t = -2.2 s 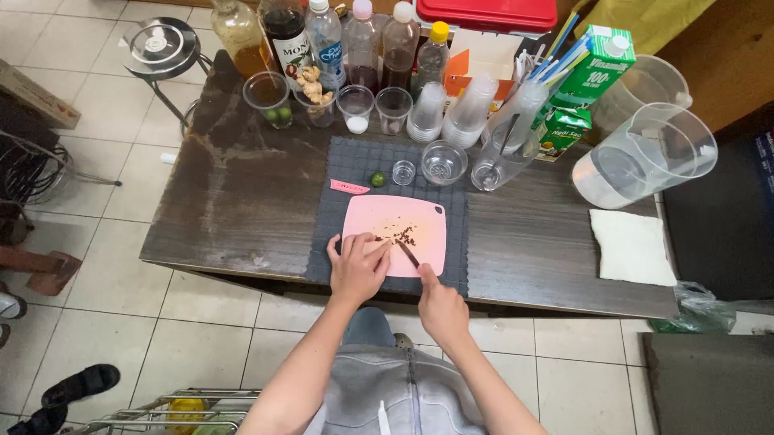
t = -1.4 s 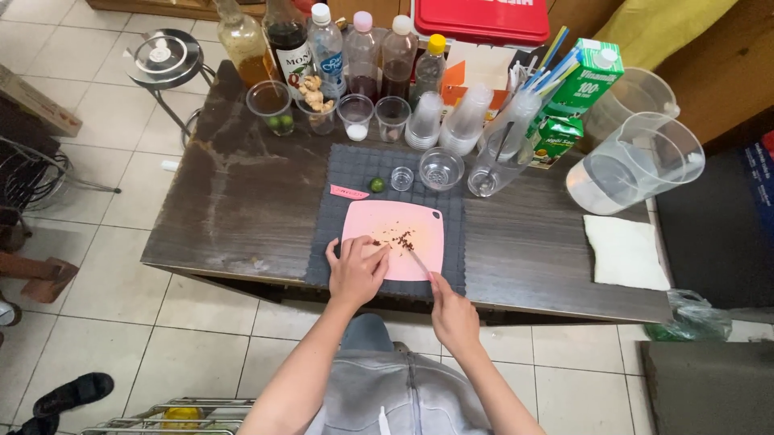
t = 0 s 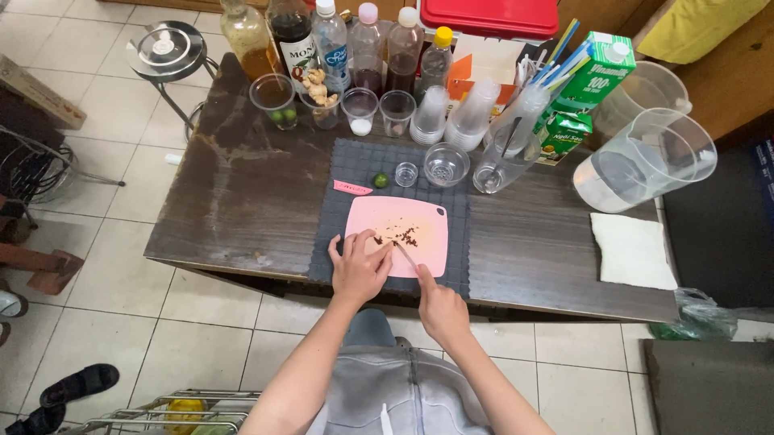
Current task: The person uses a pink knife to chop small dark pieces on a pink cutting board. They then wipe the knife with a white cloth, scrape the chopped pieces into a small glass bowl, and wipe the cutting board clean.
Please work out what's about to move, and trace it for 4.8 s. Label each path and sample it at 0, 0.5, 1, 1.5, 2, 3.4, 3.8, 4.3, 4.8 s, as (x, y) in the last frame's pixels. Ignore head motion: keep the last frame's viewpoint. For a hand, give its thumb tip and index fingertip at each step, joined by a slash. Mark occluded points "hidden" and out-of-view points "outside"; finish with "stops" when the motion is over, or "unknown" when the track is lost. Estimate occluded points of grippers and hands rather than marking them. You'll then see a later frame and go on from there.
right hand: (423, 287)/(420, 266) (428, 287)/(426, 265) (420, 286)/(418, 267) (425, 295)/(422, 270) (427, 286)/(424, 264) (423, 288)/(422, 266) (440, 289)/(427, 269) (430, 282)/(430, 270) (429, 280)/(430, 271)

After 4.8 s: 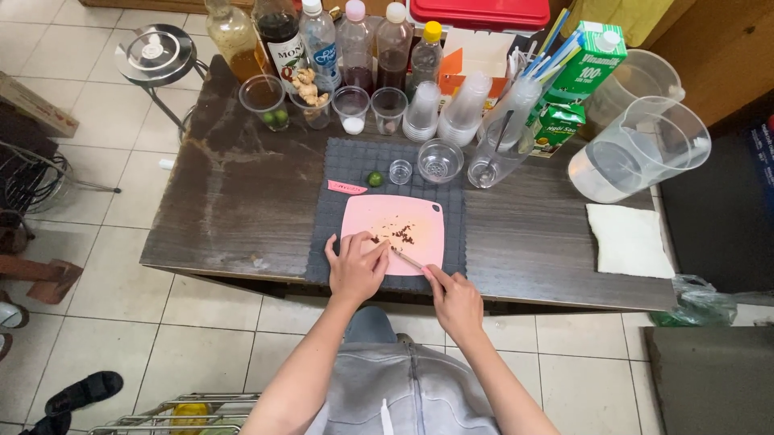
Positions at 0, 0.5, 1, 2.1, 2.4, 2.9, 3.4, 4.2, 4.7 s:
right hand: (426, 277)/(427, 268) (440, 270)/(437, 291) (440, 273)/(441, 283) (435, 281)/(439, 282) (419, 282)/(427, 284) (418, 283)/(425, 281) (416, 283)/(426, 285) stops

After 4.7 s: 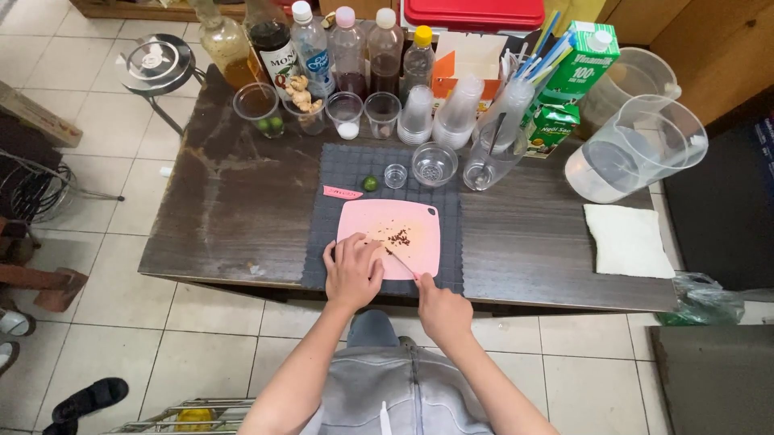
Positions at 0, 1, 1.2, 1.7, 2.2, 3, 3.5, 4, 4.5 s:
small pink-handled knife: (414, 274) (412, 271) (417, 267) (420, 262) (427, 264) (401, 272) (397, 271) (402, 270) (417, 272)
right hand: (420, 288)/(427, 291) (415, 281)/(424, 286) (426, 279)/(431, 279) (432, 272)/(436, 273) (443, 278)/(446, 279) (405, 287)/(414, 289) (401, 284)/(409, 289) (402, 281)/(413, 292) (422, 279)/(418, 293)

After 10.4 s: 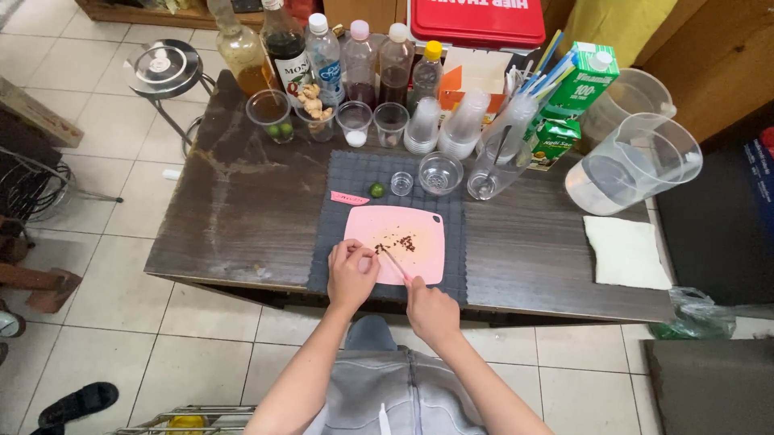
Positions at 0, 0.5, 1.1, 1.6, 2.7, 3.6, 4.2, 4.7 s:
left hand: (374, 258)/(371, 260) (376, 261)/(376, 254) (381, 260)/(379, 253) (381, 261)/(378, 252) (389, 262)/(381, 257) (387, 262)/(381, 258) (384, 267)/(377, 248) (374, 260)/(372, 258)

